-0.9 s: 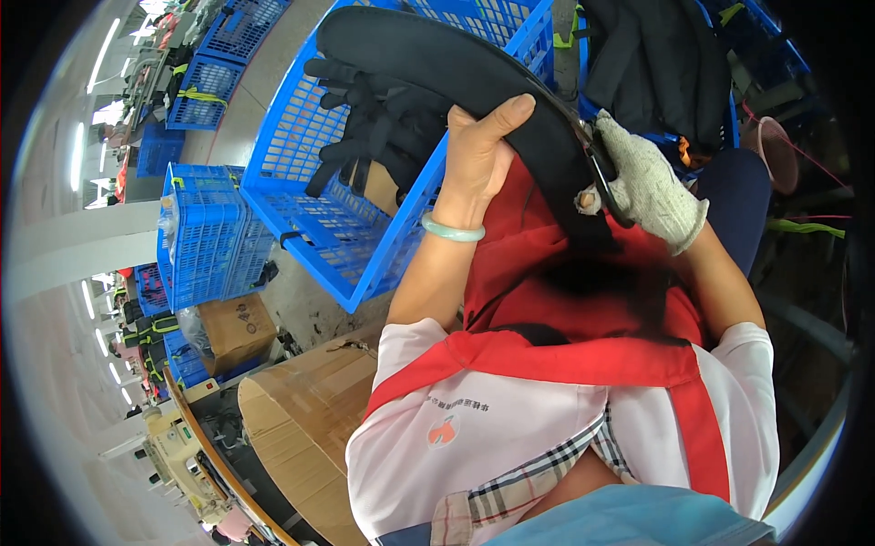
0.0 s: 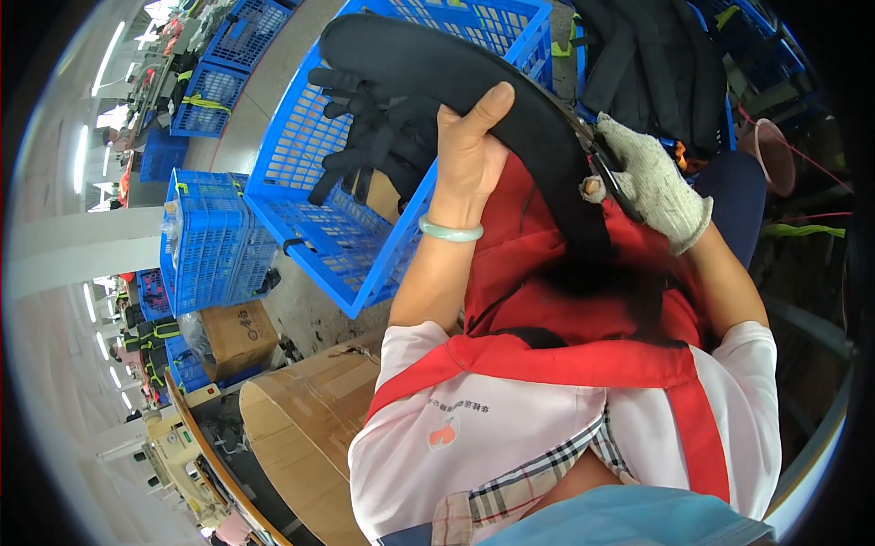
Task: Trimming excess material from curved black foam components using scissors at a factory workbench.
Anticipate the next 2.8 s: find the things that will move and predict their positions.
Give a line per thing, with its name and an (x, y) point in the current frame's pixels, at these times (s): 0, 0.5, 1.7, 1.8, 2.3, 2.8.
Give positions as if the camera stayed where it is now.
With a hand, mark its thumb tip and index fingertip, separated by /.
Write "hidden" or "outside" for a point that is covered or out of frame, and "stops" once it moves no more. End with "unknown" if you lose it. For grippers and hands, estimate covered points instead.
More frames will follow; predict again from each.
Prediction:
curved black foam strap pad: (500, 98) (511, 89) (547, 210) (543, 208) (556, 226) (539, 214)
black-handled scissors: (591, 142) (595, 128) (610, 135) (620, 141) (644, 172) (630, 189)
left hand: (510, 94)/(497, 71) (534, 96)/(525, 76) (580, 154)/(583, 144) (575, 155)/(578, 146) (600, 192)/(603, 176) (565, 176)/(567, 162)
right hand: (581, 184)/(598, 147) (582, 182)/(600, 135) (598, 171)/(595, 161) (616, 178)/(625, 152) (662, 200)/(658, 143) (626, 239)/(640, 194)

